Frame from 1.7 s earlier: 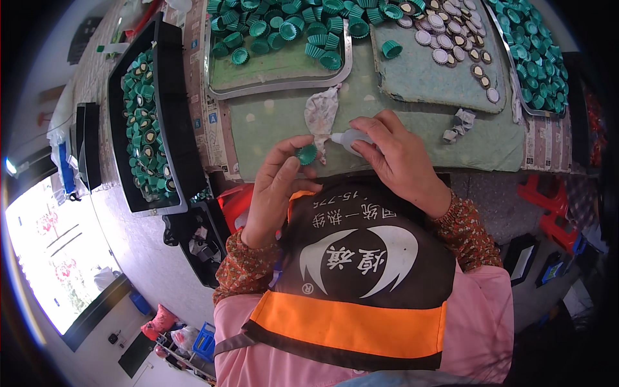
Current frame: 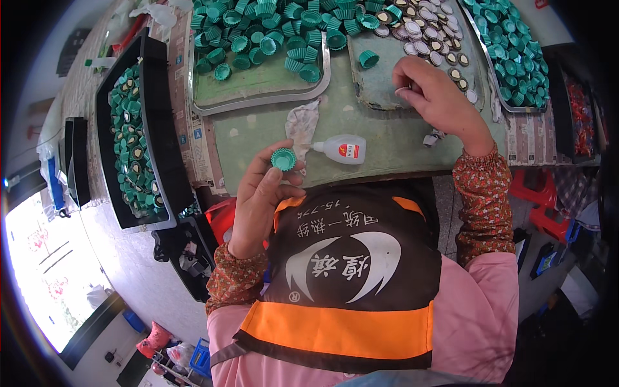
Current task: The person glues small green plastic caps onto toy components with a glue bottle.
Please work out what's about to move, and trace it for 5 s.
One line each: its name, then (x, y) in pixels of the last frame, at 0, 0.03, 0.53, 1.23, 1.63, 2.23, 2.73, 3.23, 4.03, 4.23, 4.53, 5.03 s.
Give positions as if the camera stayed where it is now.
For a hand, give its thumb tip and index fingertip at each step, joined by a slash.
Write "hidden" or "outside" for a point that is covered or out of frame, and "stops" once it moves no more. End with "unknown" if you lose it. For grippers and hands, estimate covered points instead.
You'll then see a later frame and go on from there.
green fluted plastic cap: (283, 159) (283, 159) (285, 158) (293, 162) (299, 169) (300, 177) (303, 177) (306, 181) (313, 185) (314, 182) (316, 188) (232, 162)
brown and cream toy disc: (403, 90) (400, 87) (398, 80) (394, 84) (314, 168) (306, 177) (308, 177) (308, 183) (312, 191) (313, 188) (314, 194) (227, 164)
left hand: (274, 166)/(286, 143) (274, 166)/(285, 143) (277, 165)/(288, 142) (277, 167)/(293, 143) (284, 173)/(301, 150) (284, 173)/(307, 157) (286, 171)/(311, 161) (294, 177)/(314, 161) (313, 190)/(307, 173) (314, 190)/(309, 174) (317, 192)/(312, 177) (216, 167)/(227, 156)
right hand: (405, 93)/(402, 83) (405, 90)/(402, 81) (420, 81)/(414, 73) (400, 93)/(401, 76) (329, 179)/(321, 153) (324, 188)/(304, 163) (324, 188)/(305, 163) (323, 192)/(309, 169) (321, 194)/(326, 182) (321, 192)/(327, 180) (321, 195)/(330, 183) (329, 178)/(332, 173)

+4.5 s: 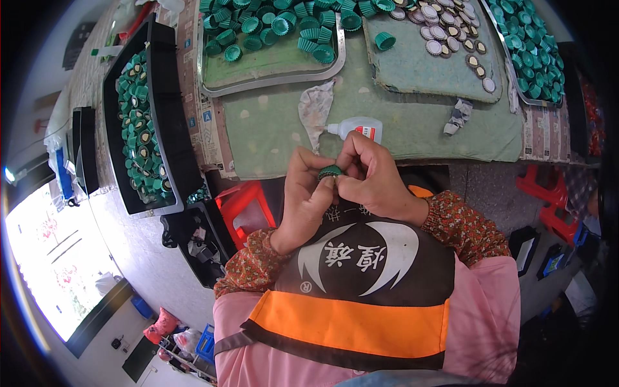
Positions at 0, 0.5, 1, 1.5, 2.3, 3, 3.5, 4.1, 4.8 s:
translucent glue bottle: (358, 129) (358, 129) (346, 133) (370, 115) (347, 144) (375, 177) (368, 184) (376, 152) (354, 127)
green fluted plastic cap: (330, 171) (243, 143) hidden hidden hidden hidden hidden hidden hidden
brown and cream toy disc: (329, 177) (238, 144) hidden hidden hidden hidden hidden hidden hidden
green fluted plastic cap: (251, 44) (251, 44) (251, 44) (271, 70) (342, 165) (318, 151) (320, 156) (305, 152) (292, 144)
left hand: (331, 175)/(326, 160) (226, 148)/(238, 137) (228, 75)/(224, 61) (269, 71)/(261, 62) (322, 147)/(346, 146) (301, 155)/(323, 130) (306, 161)/(322, 135) (292, 156)/(305, 145) (297, 159)/(286, 132)
right hand: (335, 179)/(345, 167) (344, 161)/(348, 156) (362, 143)/(344, 111) (361, 133)/(354, 97) (347, 153)/(333, 124) (364, 185)/(363, 156) (354, 192)/(356, 173) (362, 163)/(367, 143) (355, 135)/(353, 112)

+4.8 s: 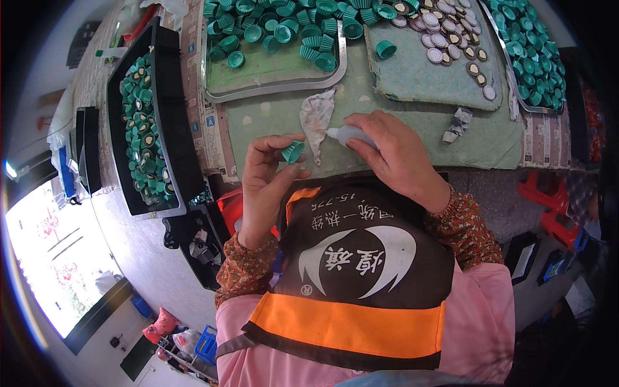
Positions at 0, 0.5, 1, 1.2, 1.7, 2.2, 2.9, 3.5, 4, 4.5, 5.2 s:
translucent glue bottle: (353, 136) (354, 128) (354, 128) (354, 128) (354, 128) (354, 128) (354, 128) (354, 128) (354, 128) (348, 128) (354, 121)
green fluted plastic cap: (293, 152) (291, 148) (296, 147) (301, 148) (304, 150) (314, 158) (316, 167) (321, 171) (282, 156) hidden hidden
brown and cream toy disc: (434, 56) (434, 56) (418, 71) (415, 76) (414, 74) (328, 160) (321, 168) (318, 176) (277, 159) hidden hidden
green fluted plastic cap: (236, 60) (236, 60) (236, 60) (236, 60) (236, 60) (236, 60) (236, 60) (236, 60) (236, 60) (236, 60) (326, 139)
left hand: (297, 167)/(287, 140) (288, 160)/(285, 132) (288, 156)/(294, 132) (291, 156)/(297, 131) (289, 155)/(305, 136) (295, 159)/(318, 141) (307, 167)/(321, 148) (321, 172)/(319, 159) (270, 157)/(274, 145) (218, 93)/(215, 83) (328, 151)/(318, 135)
right hand: (355, 144)/(353, 121) (435, 67)/(432, 52) (425, 71)/(420, 61) (423, 76)/(423, 65) (417, 82)/(424, 67) (342, 172)/(331, 143) (337, 181)/(320, 152) (333, 186)/(329, 164) (339, 177)/(337, 161) (361, 152)/(345, 117) (336, 139)/(342, 116)

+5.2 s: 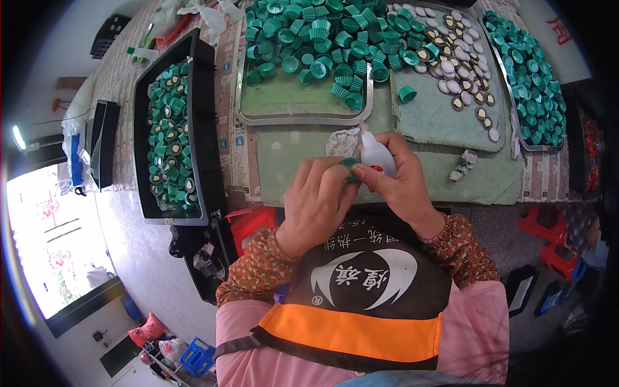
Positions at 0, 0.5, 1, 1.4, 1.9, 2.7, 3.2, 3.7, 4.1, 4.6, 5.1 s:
translucent glue bottle: (376, 156) (369, 175) (383, 196) (381, 211) (378, 214) (376, 168) stops
green fluted plastic cap: (349, 169) (352, 193) (335, 179) (336, 184) (338, 187) (317, 184) (312, 181) (313, 177) (316, 180) (318, 176) (327, 178)
brown and cream toy disc: hidden hidden hidden hidden hidden hidden hidden (443, 82) (431, 111) (429, 115) (365, 173)
left hand: (350, 180)/(344, 165) (338, 185)/(346, 175) (320, 183)/(339, 163) (322, 187)/(340, 167) (324, 190)/(342, 172) (319, 193)/(309, 175) (318, 192)/(312, 162) (315, 187)/(311, 158) (296, 175)/(314, 163) (304, 179)/(318, 159) (317, 187)/(328, 162)
right hand: (359, 170)/(365, 150) (358, 191)/(361, 167) (376, 208)/(374, 176) (368, 219)/(371, 199) (366, 220)/(367, 203) (370, 170)/(376, 155) (398, 144)/(403, 128) (443, 86)/(443, 78) (438, 105)/(438, 103) (437, 123)/(434, 106) (373, 183)/(371, 161)

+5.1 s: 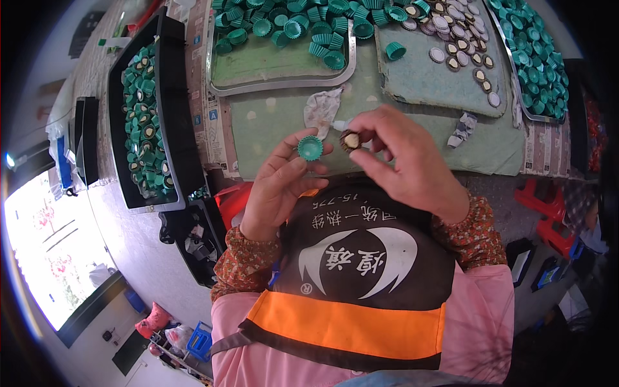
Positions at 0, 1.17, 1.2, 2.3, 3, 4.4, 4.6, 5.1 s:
translucent glue bottle: (344, 126) (344, 126) (344, 126) (344, 126) (368, 135) (371, 166) (373, 186) (367, 189)
green fluted plastic cap: (309, 148) (320, 165) (320, 165) (144, 159) hidden hidden hidden hidden
brown and cream toy disc: (351, 140) (326, 166) (326, 166) hidden hidden hidden hidden hidden
green fluted plastic cap: (318, 50) (318, 50) (318, 50) (318, 50) (313, 54) (316, 153) (315, 155) (321, 159)
left hand: (299, 159)/(310, 131) (318, 173)/(323, 148) (318, 174)/(323, 149) (142, 173)/(148, 144) (308, 63)/(309, 48) (302, 157)/(322, 134) (301, 159)/(320, 134) (307, 164)/(323, 139)
right hand: (362, 152)/(358, 127) (336, 179)/(329, 156) (336, 180)/(329, 158) (359, 168)/(359, 153) (378, 144)/(367, 114) (363, 181)/(361, 142) (359, 197)/(360, 165) (353, 197)/(352, 175)

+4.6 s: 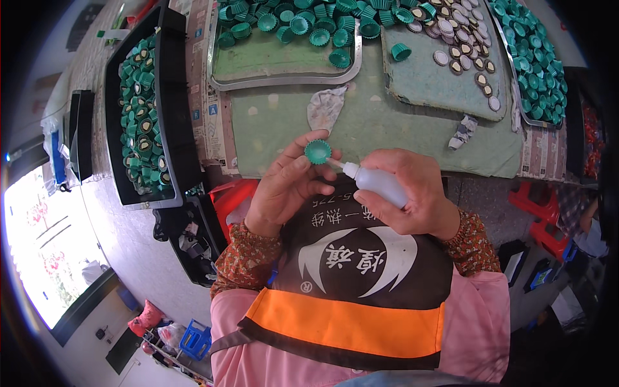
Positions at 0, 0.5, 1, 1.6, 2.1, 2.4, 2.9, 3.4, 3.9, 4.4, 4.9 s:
translucent glue bottle: (378, 184) (372, 187) (370, 182) (363, 138) (365, 130) stops
green fluted plastic cap: (317, 152) (323, 156) (320, 158) (284, 144) (292, 142) (302, 141) (296, 144) (303, 145) (305, 145) (310, 147) (321, 158)
brown and cream toy disc: (415, 25) (415, 25) (415, 25) (415, 25) (415, 25) (418, 27) (427, 70) (433, 83) (432, 82) (437, 81) (340, 160)
left hand: (304, 156)/(322, 131) (309, 161)/(325, 136) (304, 160)/(321, 147) (286, 155)/(276, 131) (289, 154)/(288, 126) (295, 152)/(296, 125) (286, 151)/(296, 129) (291, 150)/(303, 130) (293, 150)/(305, 132) (295, 151)/(312, 132) (308, 161)/(322, 139)
right hand: (362, 195)/(365, 163) (356, 195)/(356, 173) (354, 191)/(357, 169) (358, 138)/(362, 120) (408, 84)/(411, 69) (419, 35)/(418, 23) (435, 66)/(434, 63) (440, 89)/(442, 76) (441, 90)/(446, 76) (439, 91)/(442, 73) (351, 174)/(342, 145)

